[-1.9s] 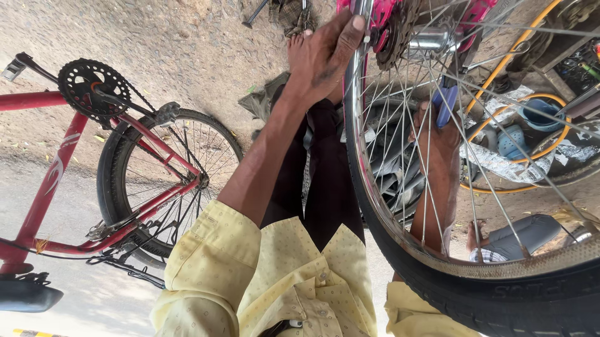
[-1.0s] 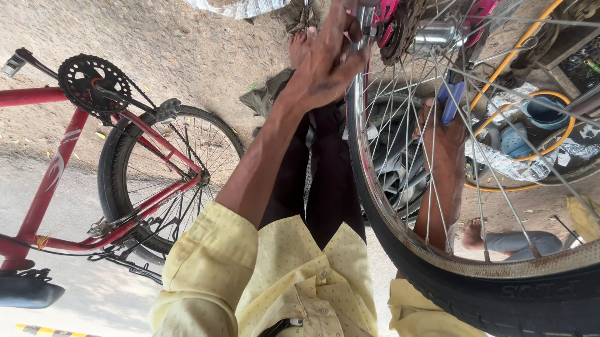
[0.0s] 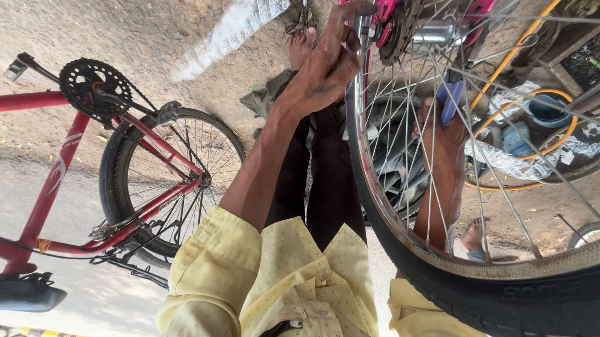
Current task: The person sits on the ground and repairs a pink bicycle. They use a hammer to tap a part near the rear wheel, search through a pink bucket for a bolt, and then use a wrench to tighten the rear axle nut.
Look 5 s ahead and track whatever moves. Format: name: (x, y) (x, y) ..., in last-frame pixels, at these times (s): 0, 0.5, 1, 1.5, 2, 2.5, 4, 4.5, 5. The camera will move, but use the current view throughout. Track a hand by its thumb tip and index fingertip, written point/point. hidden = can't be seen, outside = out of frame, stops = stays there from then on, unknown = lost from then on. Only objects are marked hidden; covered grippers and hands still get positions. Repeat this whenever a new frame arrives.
silver ring wrench: (306, 12) (306, 12) (306, 12) (306, 12) (306, 12) (306, 12) outside (257, 9) (203, 12)
dark dirty rag: (297, 16) (297, 16) (297, 16) (297, 16) (297, 16) (297, 16) (297, 16) outside outside
left hand: (351, 52)/(351, 57) (349, 44)/(370, 11) (369, 24)/(366, 34) (372, 10)/(363, 50) (363, 14)/(359, 43) (364, 10)/(368, 39) outside (266, 3)/(267, 2) outside
right hand: (427, 100)/(423, 109) (431, 97)/(433, 105) (428, 97)/(425, 102) (429, 89)/(423, 103) (426, 96)/(420, 109) (426, 95)/(421, 108) (443, 102)/(437, 106) (433, 97)/(439, 88) (426, 97)/(427, 99)

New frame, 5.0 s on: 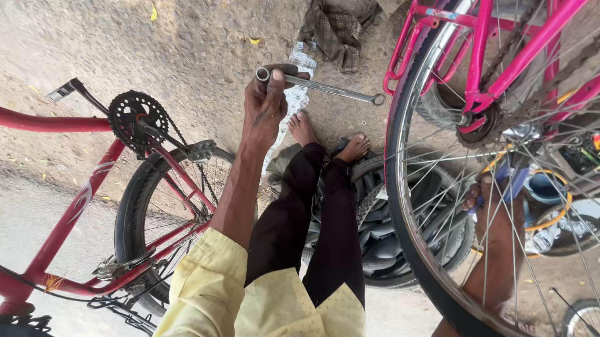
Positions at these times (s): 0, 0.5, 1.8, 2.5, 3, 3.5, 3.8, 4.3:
silver ring wrench: (323, 87) (347, 99) (421, 168) (468, 172) (420, 158) (469, 168) (526, 179) (402, 167)
pink bicycle: (502, 124) (502, 124) (502, 124) (502, 124) (502, 124) (502, 124) (494, 125) (466, 129)
left hand: (278, 70)/(294, 72) (308, 54)/(323, 68) (399, 228)/(419, 196) (446, 255)/(461, 228) (407, 207)/(396, 190) (492, 83)/(485, 78) (487, 240)/(475, 244) (402, 208)/(380, 189)
right hand: (486, 176)/(485, 178) (488, 178)/(483, 183) (487, 175)/(479, 188) (485, 179)/(483, 175) (486, 176)/(480, 186) (487, 179)/(482, 183) (489, 180)/(482, 187) (489, 177)/(480, 187)

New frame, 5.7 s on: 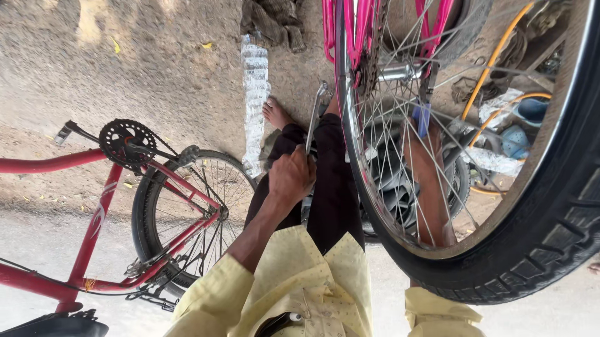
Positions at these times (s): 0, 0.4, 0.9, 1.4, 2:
silver ring wrench: (312, 126) (326, 127) (336, 129) (339, 119) (341, 124)
left hand: (311, 156)/(301, 153) (323, 169)/(308, 165) (329, 171)/(317, 175) (340, 164)/(329, 171) (346, 159)/(342, 164)
right hand: (411, 118)/(413, 122) (407, 119)/(407, 132) (406, 121)/(409, 130) (406, 122)/(417, 118) (400, 125)/(408, 131)

